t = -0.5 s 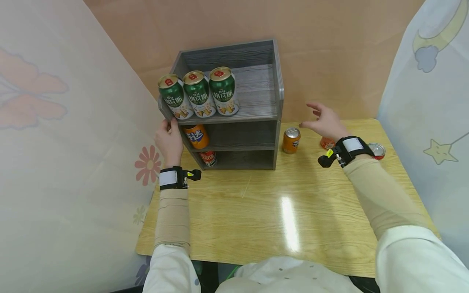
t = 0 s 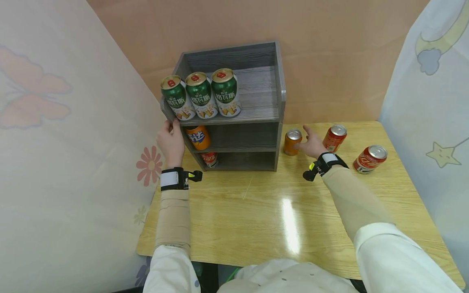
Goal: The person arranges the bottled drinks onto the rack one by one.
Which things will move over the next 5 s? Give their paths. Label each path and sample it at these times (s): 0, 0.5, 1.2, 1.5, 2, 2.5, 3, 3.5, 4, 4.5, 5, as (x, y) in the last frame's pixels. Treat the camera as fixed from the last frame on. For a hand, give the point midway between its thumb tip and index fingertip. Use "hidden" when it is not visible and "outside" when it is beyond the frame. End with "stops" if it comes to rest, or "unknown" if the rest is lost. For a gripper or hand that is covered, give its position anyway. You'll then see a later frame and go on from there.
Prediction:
orange Fanta can: (292, 142) (291, 145) (291, 148) (293, 150) (300, 138) (308, 124) (316, 112) (321, 102) (302, 108) (260, 127) (235, 136)
right hand: (305, 135) (300, 142) (298, 146) (300, 147) (306, 134) (313, 119) (323, 106) (328, 96) (308, 106) (264, 124) (236, 136)

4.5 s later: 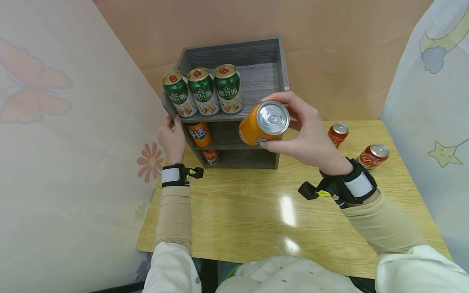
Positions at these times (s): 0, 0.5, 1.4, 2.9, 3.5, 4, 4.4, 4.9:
orange Fanta can: (264, 124) (238, 133) (230, 137) (223, 133) stops
right hand: (268, 122) (238, 133) (230, 137) (229, 127) (227, 131) (228, 134) (233, 141) (265, 154)

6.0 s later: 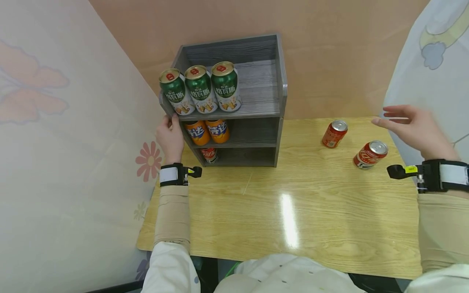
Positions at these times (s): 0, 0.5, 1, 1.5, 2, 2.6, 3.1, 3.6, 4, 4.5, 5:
red Coca-Cola can: (370, 155) (370, 155) (370, 155) (370, 155) (370, 155) (368, 156) (355, 141) (341, 132) (325, 127) (290, 135) (252, 145)
right hand: (388, 113) (393, 134) (388, 147) (381, 154) (381, 154) (377, 152) (363, 140) (347, 131) (333, 128) (298, 138) (258, 147)

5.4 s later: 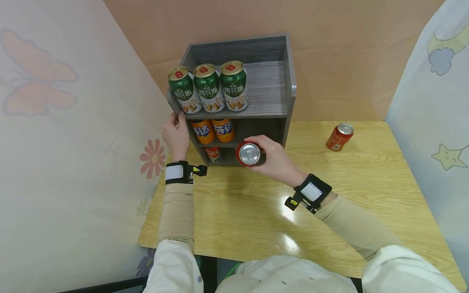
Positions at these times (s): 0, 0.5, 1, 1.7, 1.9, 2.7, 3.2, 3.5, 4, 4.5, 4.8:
red Coca-Cola can: (249, 154) (245, 160) (248, 157) (249, 154) (248, 154) (242, 155) (230, 154) stops
right hand: (250, 155) (246, 161) (250, 160) (254, 154) (253, 153) (249, 152) (238, 156) (237, 157) (242, 161) (255, 163) (265, 164)

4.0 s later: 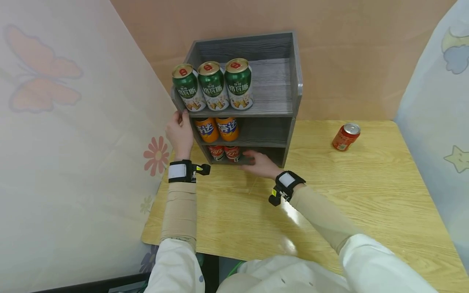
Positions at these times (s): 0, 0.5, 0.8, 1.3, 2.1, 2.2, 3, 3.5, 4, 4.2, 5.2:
red Coca-Cola can: (346, 137) (346, 137) (346, 137) (346, 137) (346, 137) (346, 137) (347, 137) (345, 144) (345, 147) (344, 148) (359, 124)
right hand: (245, 160) (259, 163) (270, 164) (322, 147) (373, 95) (371, 97) (361, 129) (358, 140) (356, 143) (354, 146) (368, 119)

